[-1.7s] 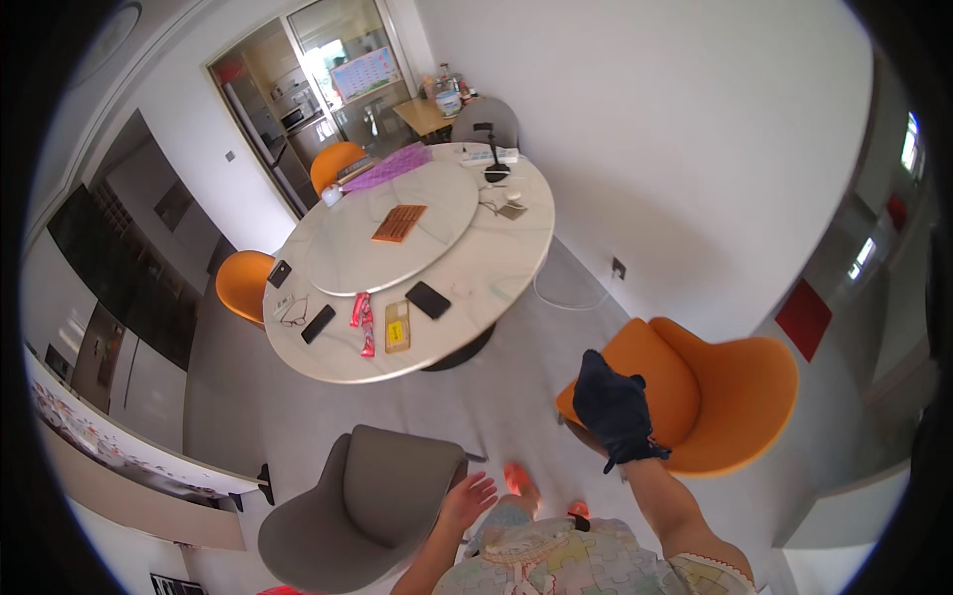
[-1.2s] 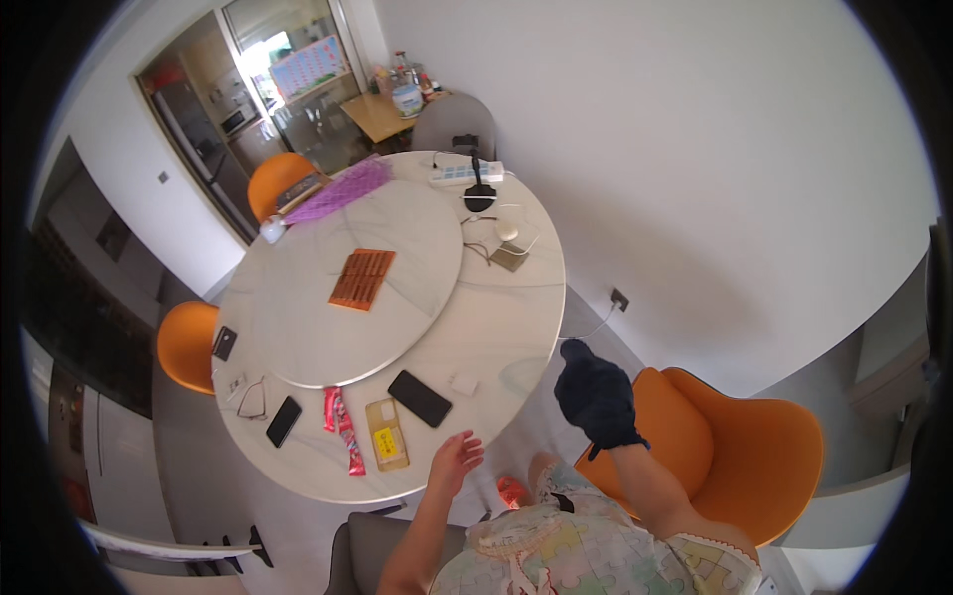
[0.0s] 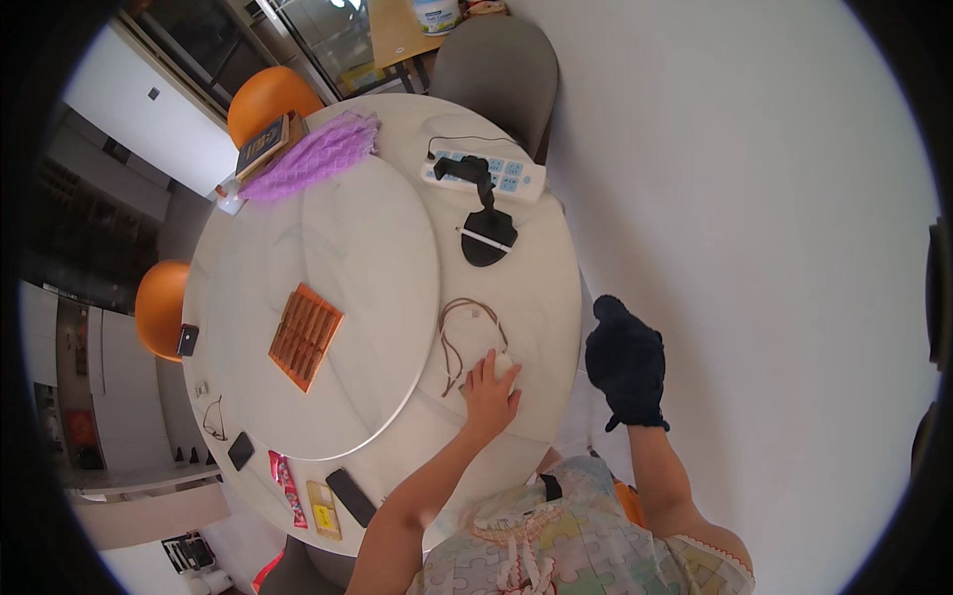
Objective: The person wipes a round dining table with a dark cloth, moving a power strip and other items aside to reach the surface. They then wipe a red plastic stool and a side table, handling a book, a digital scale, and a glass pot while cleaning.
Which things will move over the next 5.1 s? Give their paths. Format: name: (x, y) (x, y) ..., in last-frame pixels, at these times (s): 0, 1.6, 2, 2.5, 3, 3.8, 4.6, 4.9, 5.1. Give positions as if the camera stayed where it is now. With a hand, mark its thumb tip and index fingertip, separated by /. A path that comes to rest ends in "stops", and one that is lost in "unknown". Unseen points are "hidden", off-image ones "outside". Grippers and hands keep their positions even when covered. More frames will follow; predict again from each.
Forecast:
dark navy cloth: (625, 363) (558, 327) (547, 266) (475, 229) (540, 262) (493, 212) (510, 303) (578, 314) (621, 283)
white and blue power strip: (484, 174) (484, 174) (484, 174) (484, 174) (484, 174) (482, 129) (496, 205) (519, 227) (522, 225)
black phone stand: (484, 217) (478, 223) (479, 363) (483, 394) stops
olive pouch with white case and cords: (494, 369) (432, 453) stops
left hand: (517, 393)/(519, 366) (499, 225)/(488, 224) (503, 356)/(496, 346) (505, 395)/(485, 368) (451, 250)/(453, 213) (481, 144)/(516, 111) (501, 225)/(521, 180) (535, 254)/(532, 204) (496, 300)/(490, 275)
right hand: (608, 333)/(611, 321) (547, 342)/(548, 314) (524, 303)/(516, 270) (441, 251)/(434, 224) (504, 287)/(504, 254) (450, 212)/(455, 180) (506, 345)/(483, 323) (552, 321)/(544, 302) (610, 278)/(610, 266)

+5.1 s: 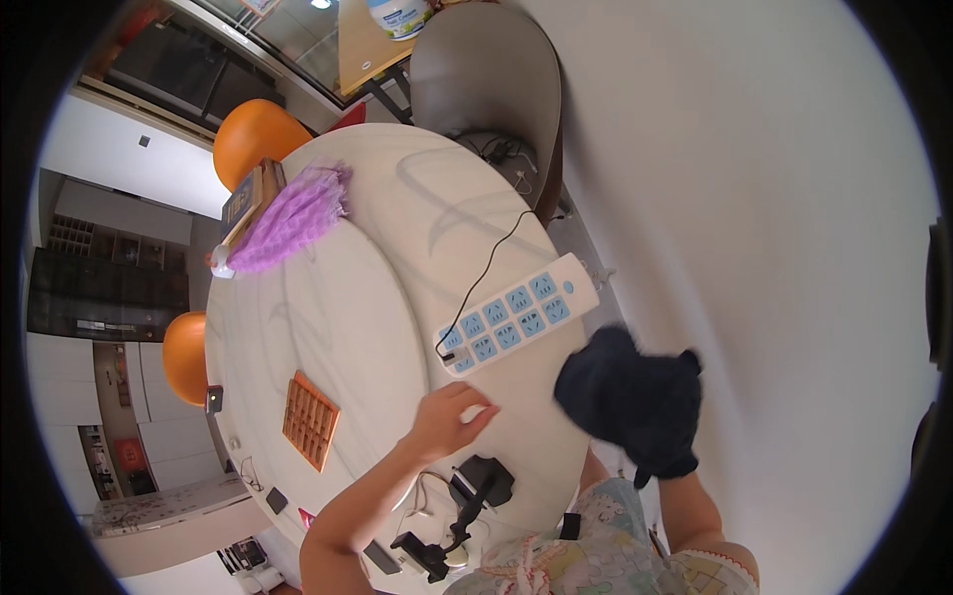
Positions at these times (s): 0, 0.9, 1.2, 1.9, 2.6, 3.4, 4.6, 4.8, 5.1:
dark navy cloth: (633, 399) (567, 300) (514, 329) (527, 297) (523, 346) (612, 400) (537, 329) (532, 328) (531, 322)
white and blue power strip: (515, 314) (491, 331) (505, 319) (472, 346) (525, 294) (515, 332) (520, 386) stops
left hand: (485, 414)/(477, 385) (477, 374)/(443, 328) (476, 374)/(439, 330) (482, 371)/(443, 326) (477, 373)/(440, 331) (451, 330)/(426, 298) (511, 386)/(471, 348) stops
right hand: (620, 394)/(623, 372) (534, 303)/(529, 273) (494, 338)/(481, 309) (485, 313)/(482, 282) (508, 358)/(497, 329) (598, 358)/(599, 371) (502, 335)/(489, 307) (512, 340)/(497, 310) (507, 329)/(491, 298)

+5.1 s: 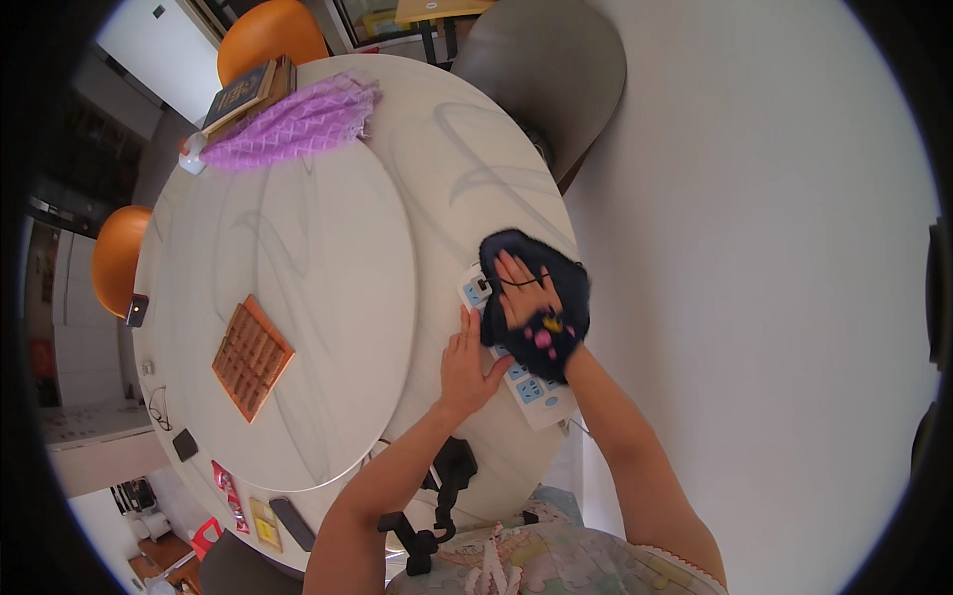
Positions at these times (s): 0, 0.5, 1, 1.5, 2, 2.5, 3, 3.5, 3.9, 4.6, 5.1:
dark navy cloth: (536, 302) (555, 393) (436, 415) (462, 280) (459, 330) (483, 385) (493, 355) (428, 385) (295, 414) (275, 466) (290, 481)
white and blue power strip: (521, 364) (503, 316) (514, 334) (518, 331) (519, 330) (508, 314) (510, 297) (519, 342) (513, 325) (521, 222) (521, 222)
black phone stand: (445, 488) (445, 488) (445, 488) (445, 488) (445, 488) (445, 488) (445, 488) (445, 488) (445, 488) (435, 485) (465, 396)
left hand: (501, 361)/(471, 310) (510, 351)/(473, 304) (460, 402)/(463, 368) (485, 264)/(487, 249) (486, 337)/(483, 327) (496, 360)/(519, 357) (501, 343)/(521, 325) (469, 382)/(484, 364) (323, 409)/(279, 367) (297, 455)/(255, 434) (311, 466)/(273, 445)
right hand: (508, 303)/(502, 267) (535, 412)/(539, 391) (480, 414)/(475, 377) (517, 392)/(550, 345) (518, 388)/(551, 344) (541, 377)/(563, 342) (547, 376)/(569, 343) (551, 397)/(583, 358) (534, 390)/(560, 338) (464, 488)/(449, 454) (491, 389)/(480, 371)

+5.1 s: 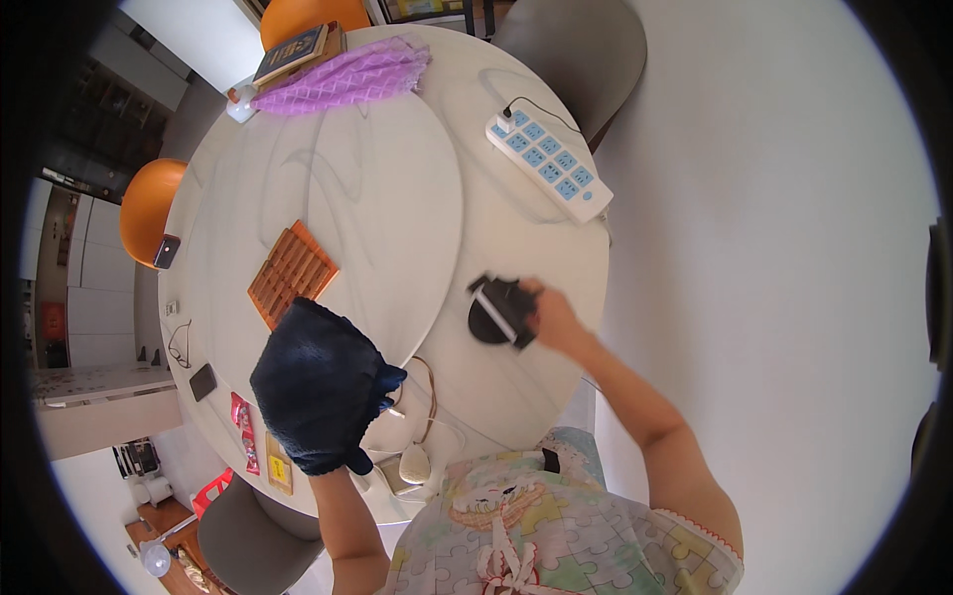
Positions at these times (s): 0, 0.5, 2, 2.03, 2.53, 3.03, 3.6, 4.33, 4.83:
dark navy cloth: (322, 387) (369, 378) (525, 339) (513, 349) (516, 336) (561, 383) (609, 374) (504, 366) (467, 440)
black phone stand: (502, 311) (520, 201) stops
olive pouch with white case and cords: (405, 469) (405, 469) (405, 469) (405, 469) (405, 469) (448, 426) (530, 326) (549, 310) (549, 310)
left hand: (346, 372)/(310, 348) (399, 375)/(387, 347) (374, 457)/(365, 438) (380, 462)/(371, 443) (401, 480)/(367, 468) (466, 433)/(406, 404) (541, 334)/(490, 308) (433, 443)/(414, 430) (378, 478)/(347, 473)
right hand: (525, 310)/(516, 291) (514, 197)/(514, 185) (514, 357)/(516, 324) (497, 379)/(496, 346) (493, 350)/(496, 323) (563, 376)/(565, 362) (628, 364)/(629, 357) (488, 399)/(475, 365) (467, 467)/(445, 445)

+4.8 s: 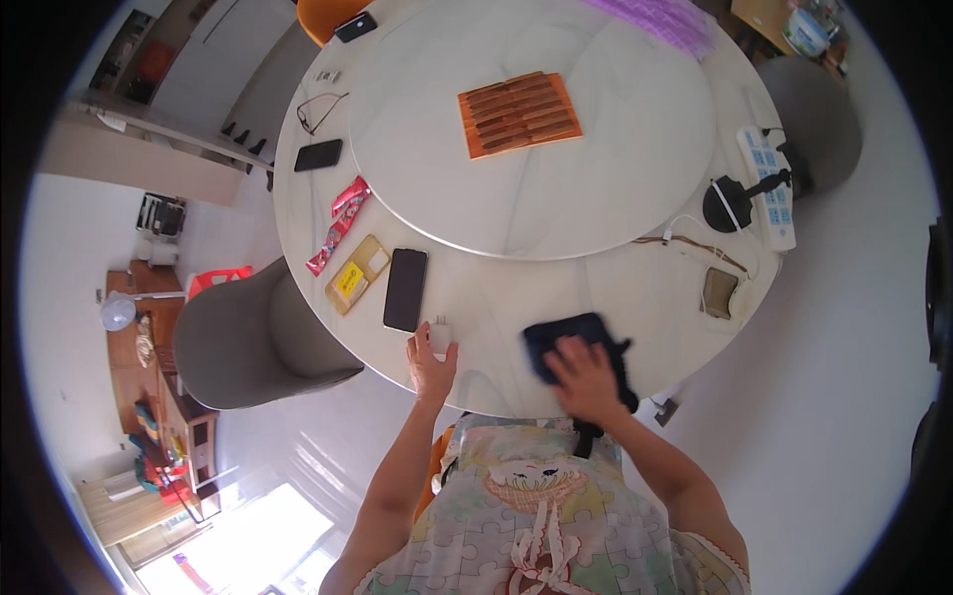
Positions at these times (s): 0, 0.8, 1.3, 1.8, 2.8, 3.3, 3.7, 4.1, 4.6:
dark navy cloth: (578, 360) (492, 346) (593, 358) (665, 368) (493, 368) (522, 340) (586, 211) (632, 83) (690, 137)
white charger plug: (439, 336) (426, 343) (509, 346) (611, 317) (626, 312) stops
left hand: (455, 347)/(426, 323) (433, 355)/(416, 326) (513, 358)/(497, 325) (607, 328)/(604, 293) (352, 311)/(352, 299) (411, 257)/(408, 235) (440, 250)/(412, 202) stops
right hand: (557, 386)/(556, 352) (461, 371)/(456, 345) (560, 365)/(576, 338) (642, 383)/(657, 360) (449, 373)/(468, 349) (567, 338)/(550, 316) (562, 201)/(588, 177) (616, 69)/(626, 56) (685, 121)/(712, 120)

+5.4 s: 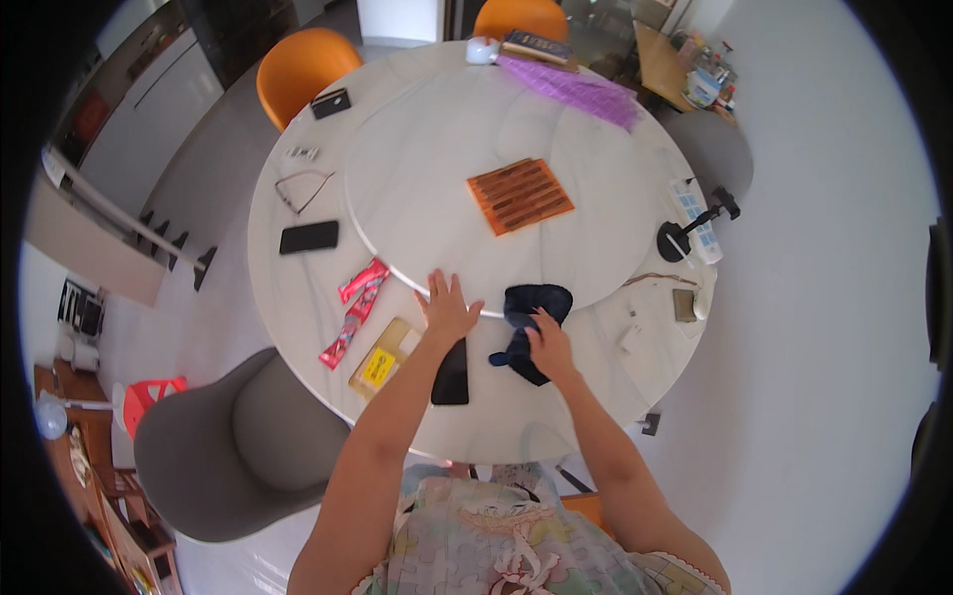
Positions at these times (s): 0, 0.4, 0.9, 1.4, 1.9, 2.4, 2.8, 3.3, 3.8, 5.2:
dark navy cloth: (533, 327) (575, 375) (412, 438) (281, 509) outside outside (164, 535) (134, 458) (163, 399) (109, 394)
gray dining chair: (238, 446) (238, 446) (238, 446) (238, 446) (238, 446) (238, 446) (238, 449) (257, 425) (305, 380) hidden
left hand: (479, 301)/(451, 275) (359, 423)/(353, 414) (385, 517)/(376, 507) (337, 587)/(330, 580) outside outside (152, 533)/(155, 522) (123, 448)/(129, 442) (149, 390)/(169, 384) (141, 456)/(150, 453)
right hand: (531, 328)/(532, 316) (552, 394)/(569, 364) (429, 469)/(406, 451) (273, 486)/(269, 494) outside (166, 526)/(162, 521) (179, 527)/(187, 520) (195, 508)/(202, 510) (245, 470)/(248, 451) (111, 405)/(108, 402)

